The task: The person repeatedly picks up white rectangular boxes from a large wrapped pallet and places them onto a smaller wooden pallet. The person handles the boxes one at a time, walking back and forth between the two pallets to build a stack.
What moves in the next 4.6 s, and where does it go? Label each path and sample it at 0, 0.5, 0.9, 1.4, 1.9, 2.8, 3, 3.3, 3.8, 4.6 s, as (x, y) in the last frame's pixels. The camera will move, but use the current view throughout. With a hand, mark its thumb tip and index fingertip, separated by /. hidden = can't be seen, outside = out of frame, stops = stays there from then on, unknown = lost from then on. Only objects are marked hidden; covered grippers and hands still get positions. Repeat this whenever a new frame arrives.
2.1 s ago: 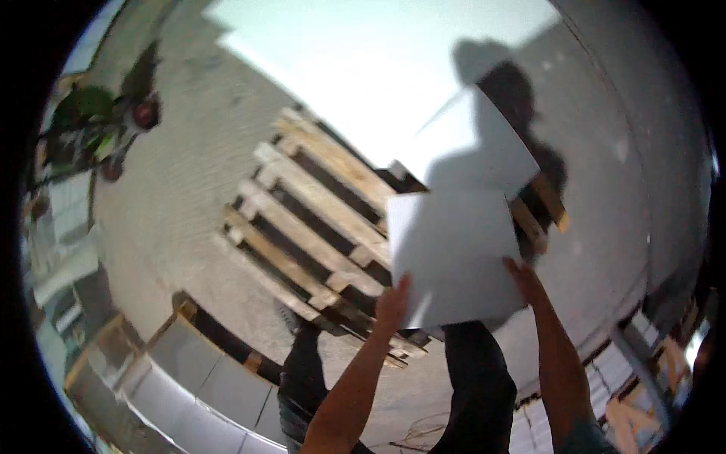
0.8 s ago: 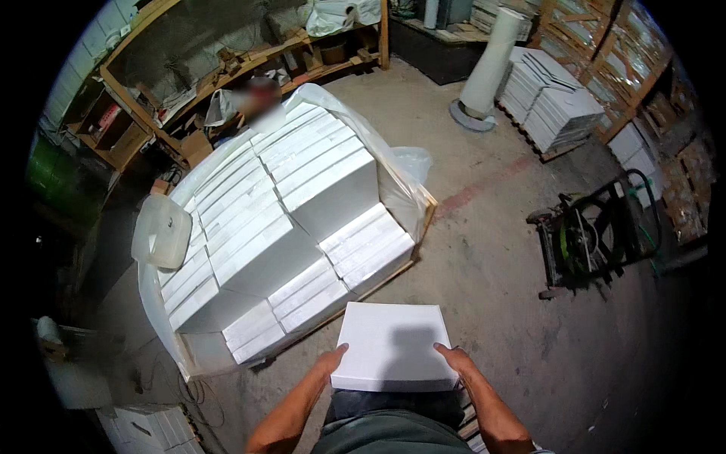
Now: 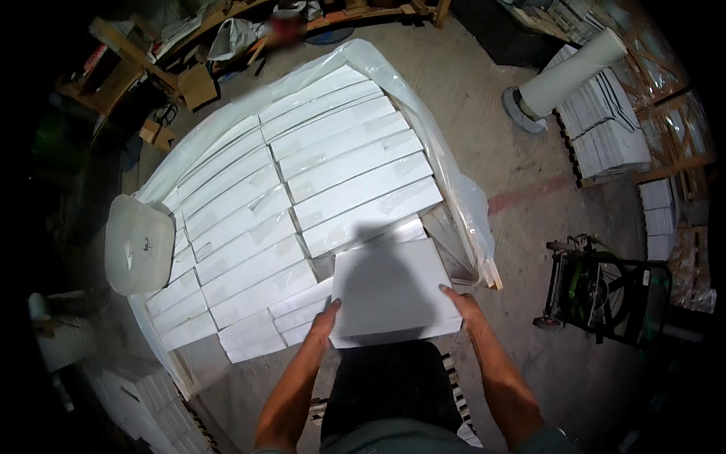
white rectangular box: (392, 291) (398, 278) (398, 273) (392, 233) stops
left hand: (338, 303)/(339, 316) (346, 301)/(352, 314) (333, 313)/(340, 309) (357, 325)/(365, 328) (386, 363)/(389, 367) (429, 436)/(420, 435) (425, 451)/(418, 447) outside outside (405, 453)/(396, 448)
right hand: (446, 291)/(446, 301) (465, 289)/(458, 286) (437, 274)/(429, 271) (414, 250)/(405, 253) (442, 418)/(435, 420) outside outside outside outside outside

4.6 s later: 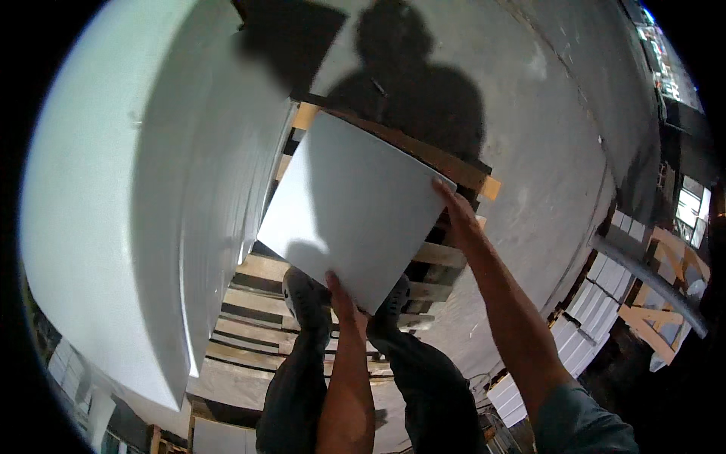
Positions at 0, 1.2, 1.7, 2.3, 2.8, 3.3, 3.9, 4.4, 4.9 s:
white rectangular box: (354, 208) (462, 397) outside outside outside outside outside stops
left hand: (329, 273)/(344, 266) (407, 389)/(414, 383) outside outside outside outside outside outside outside
right hand: (440, 179)/(432, 188) (530, 384)/(550, 360) (470, 445)/(495, 405) outside outside outside outside outside outside

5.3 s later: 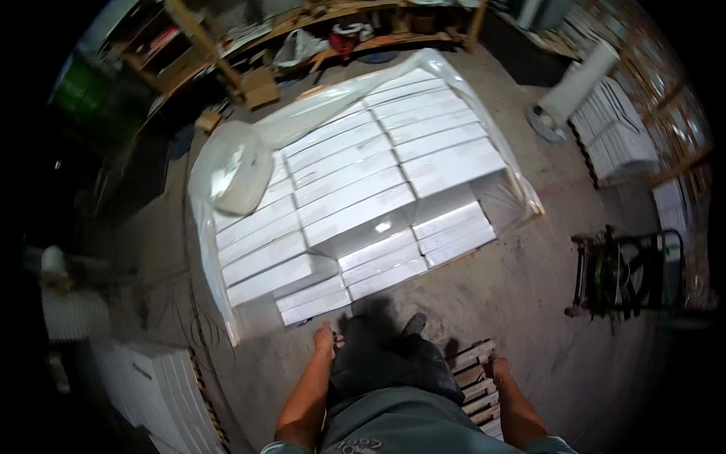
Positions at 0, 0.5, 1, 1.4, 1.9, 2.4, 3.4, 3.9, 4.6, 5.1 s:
white rectangular box: outside outside outside outside outside outside (446, 378) (438, 324) (386, 278) (384, 272)
left hand: (325, 320)/(331, 328) (374, 300)/(368, 303) (451, 340)/(439, 338) (483, 431)/(473, 428) outside outside/(494, 446) (407, 372)/(400, 379) (395, 340)/(398, 346) (343, 293)/(353, 298) (335, 299)/(341, 294)
right hand: (491, 354)/(485, 360) (428, 434)/(418, 435) outside outside outside outside (480, 390)/(480, 393) (476, 317)/(486, 323) (424, 257)/(434, 269) (439, 246)/(427, 248)

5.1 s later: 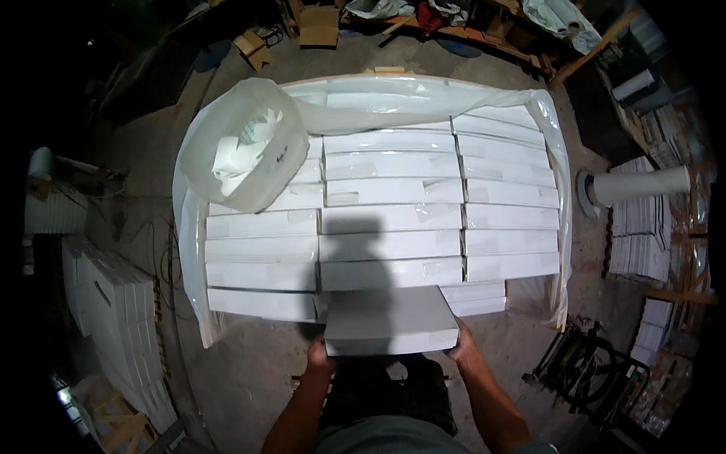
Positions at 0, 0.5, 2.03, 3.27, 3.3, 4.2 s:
white rectangular box: (390, 321) (387, 288) stops
white rectangular box: outside outside outside outside outside (449, 413)
left hand: (328, 330)/(336, 324) (333, 325)/(339, 321) outside/(430, 453) outside outside (415, 398)/(401, 398)
right hand: (456, 314)/(443, 311) (458, 314)/(438, 315) outside outside outside (471, 421)/(463, 423)

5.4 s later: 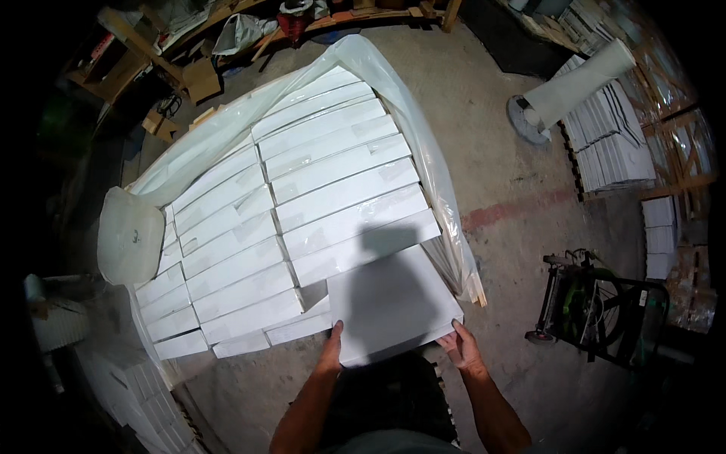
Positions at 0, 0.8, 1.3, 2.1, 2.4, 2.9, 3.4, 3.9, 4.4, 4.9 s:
white rectangular box: (392, 304) (386, 274) stops
white rectangular box: outside outside outside outside outside outside outside outside (359, 450) (294, 413)
left hand: (341, 324)/(351, 324) (334, 328)/(342, 329) (366, 372)/(370, 375) (424, 435)/(417, 433) outside outside outside outside (340, 437)/(327, 436) (254, 413)/(261, 415)
right hand: (458, 322)/(447, 316) (402, 288)/(395, 289) (439, 421)/(434, 421) outside outside outside outside outside outside (328, 427)/(344, 425)

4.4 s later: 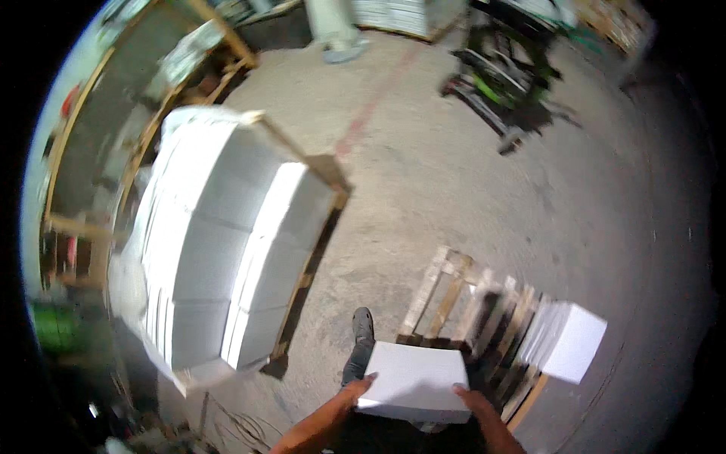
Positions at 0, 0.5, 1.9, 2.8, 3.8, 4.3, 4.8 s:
white rectangular box: (415, 381) (282, 352) (222, 352) (205, 340) stops
left hand: (376, 376)/(373, 388) (254, 377)/(270, 385) (205, 386)/(211, 380) (219, 365)/(224, 366) (301, 283)/(303, 287) (477, 350)/(468, 351) (558, 348)/(551, 347)
right hand: (457, 388)/(457, 396) (298, 336)/(329, 334) (232, 305)/(235, 313) (291, 308)/(298, 318) (418, 451)/(409, 452) (512, 431)/(505, 434) (584, 364)/(579, 374)

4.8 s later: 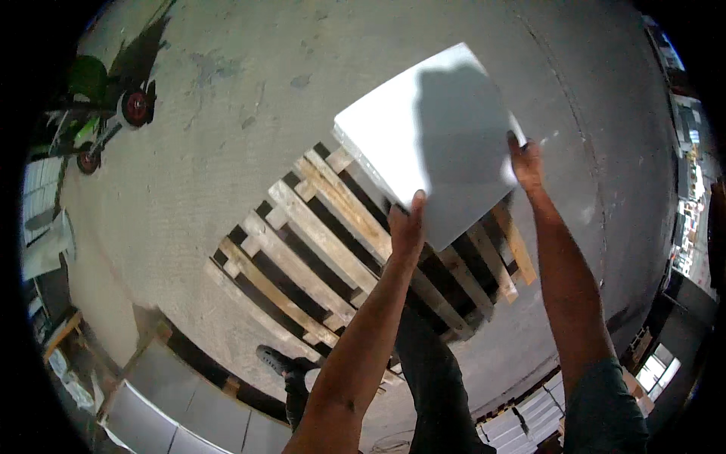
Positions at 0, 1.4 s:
white rectangular box: (431, 142) outside
left hand: (419, 194)/(417, 193) outside
right hand: (509, 135)/(520, 149) (258, 439)/(281, 430)

